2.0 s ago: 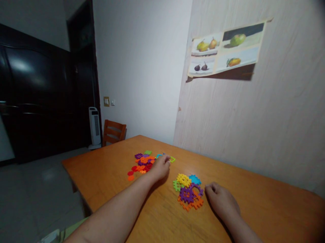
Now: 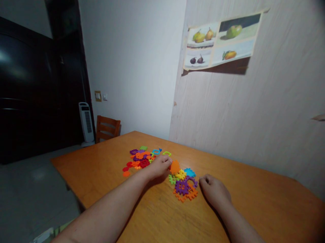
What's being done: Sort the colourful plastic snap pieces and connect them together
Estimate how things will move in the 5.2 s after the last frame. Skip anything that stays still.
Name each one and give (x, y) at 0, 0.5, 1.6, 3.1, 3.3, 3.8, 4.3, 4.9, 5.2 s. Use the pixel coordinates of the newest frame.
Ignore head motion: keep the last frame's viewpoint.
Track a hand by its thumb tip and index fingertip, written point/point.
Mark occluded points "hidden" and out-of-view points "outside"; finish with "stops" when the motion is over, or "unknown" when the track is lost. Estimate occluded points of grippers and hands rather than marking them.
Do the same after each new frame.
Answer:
solid orange square piece: (175, 167) (173, 186) stops
lime green triangle frame: hidden hidden hidden (176, 175) (176, 175) (182, 179) (170, 163) (172, 176) (172, 176)
red round piece: hidden hidden hidden hidden (167, 162) (197, 182) stops
left hand: (172, 162)/(170, 168) (158, 153)/(160, 155) (150, 155)/(153, 155) (158, 159)/(157, 163) (166, 161)/(164, 165) (181, 182)/(181, 182) (168, 166)/(170, 166) (155, 162)/(157, 161) (159, 168)/(159, 166)

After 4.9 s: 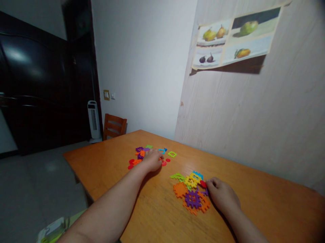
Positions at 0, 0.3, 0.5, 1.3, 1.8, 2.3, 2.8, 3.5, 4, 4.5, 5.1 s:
pink gear piece: (164, 163) (166, 165) (167, 166) (169, 168) (181, 182) stops
small pink-red disc: (168, 160) (168, 160) (168, 160) (168, 160) (168, 160) (169, 163) (170, 166) (182, 171) stops
left hand: (160, 162)/(162, 161) (164, 167)/(164, 166) (167, 169)/(165, 166) (169, 171)/(169, 167) (169, 162)/(171, 161) (170, 168)/(169, 168) (169, 170)/(170, 167) (161, 159)/(163, 156) (162, 163)/(161, 164) (163, 166)/(162, 165) (164, 169)/(162, 168)
right hand: (208, 181)/(209, 190) (208, 182)/(209, 190) (208, 181)/(209, 190) (208, 181)/(209, 190) (208, 181)/(209, 189) (208, 181)/(209, 189) (208, 182)/(209, 190) (208, 181)/(209, 190) (208, 181)/(209, 189) (208, 182)/(209, 190) (202, 184)/(200, 179)

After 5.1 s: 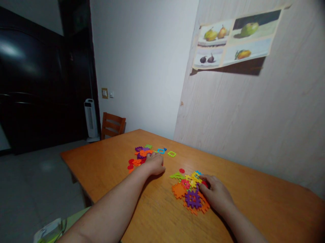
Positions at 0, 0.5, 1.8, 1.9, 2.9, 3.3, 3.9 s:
dark red toothed piece: hidden hidden hidden hidden (156, 160) (158, 157) (173, 162)
left hand: (164, 169)/(161, 168) (162, 169)/(162, 169) (163, 167)/(161, 168) (163, 167)/(162, 168) (157, 148)/(159, 146) (160, 161)/(156, 159) (173, 164)/(171, 163)
right hand: (201, 184)/(200, 179) (200, 183)/(199, 177) (193, 184)/(191, 177) (194, 183)/(192, 178) (200, 180)/(198, 178) stops

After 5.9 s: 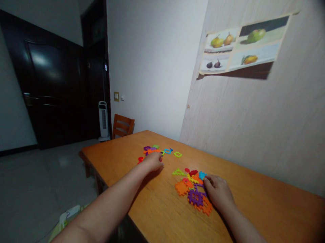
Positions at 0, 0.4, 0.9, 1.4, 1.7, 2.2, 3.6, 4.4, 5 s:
red round piece: hidden (163, 166) (163, 166) (163, 166) (163, 166) (163, 166) (163, 166) (170, 168) (194, 187)
left hand: (161, 165)/(160, 164) (157, 165)/(156, 169) (169, 156)/(172, 157) (157, 167)/(158, 169) (159, 163)/(161, 165) (165, 160)/(167, 160) (162, 165)/(162, 166) (170, 171)/(169, 168) (160, 150)/(162, 151)

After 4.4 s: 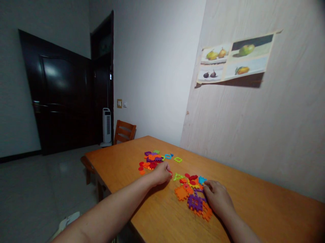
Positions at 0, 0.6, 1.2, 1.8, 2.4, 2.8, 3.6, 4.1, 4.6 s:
red round piece: (170, 173) (194, 192) stops
lime green square frame: (162, 158) (162, 158) (164, 163) (167, 167) (182, 167) stops
dark purple square frame: (157, 160) (157, 160) (157, 160) (157, 160) (157, 160) (167, 164) (183, 180) stops
left hand: (170, 176)/(169, 173) (161, 156)/(162, 156) (163, 166)/(161, 162) (166, 173)/(165, 167) (177, 161)/(178, 161) (167, 169)/(166, 169) (177, 163)/(180, 161) (162, 167)/(162, 162) (163, 170)/(162, 167)

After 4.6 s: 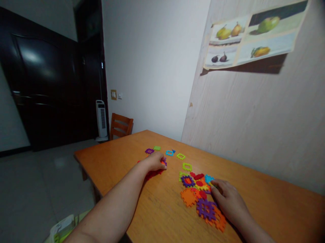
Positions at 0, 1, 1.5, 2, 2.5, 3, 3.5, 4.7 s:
small orange disc: hidden hidden hidden (161, 163) (172, 166) (191, 177) stops
left hand: (165, 169)/(163, 165) (159, 166)/(159, 164) (180, 159)/(180, 158) (160, 166)/(158, 164) (174, 164)/(172, 164) (160, 157)/(158, 156) (157, 168)/(158, 164) (164, 169)/(164, 165)

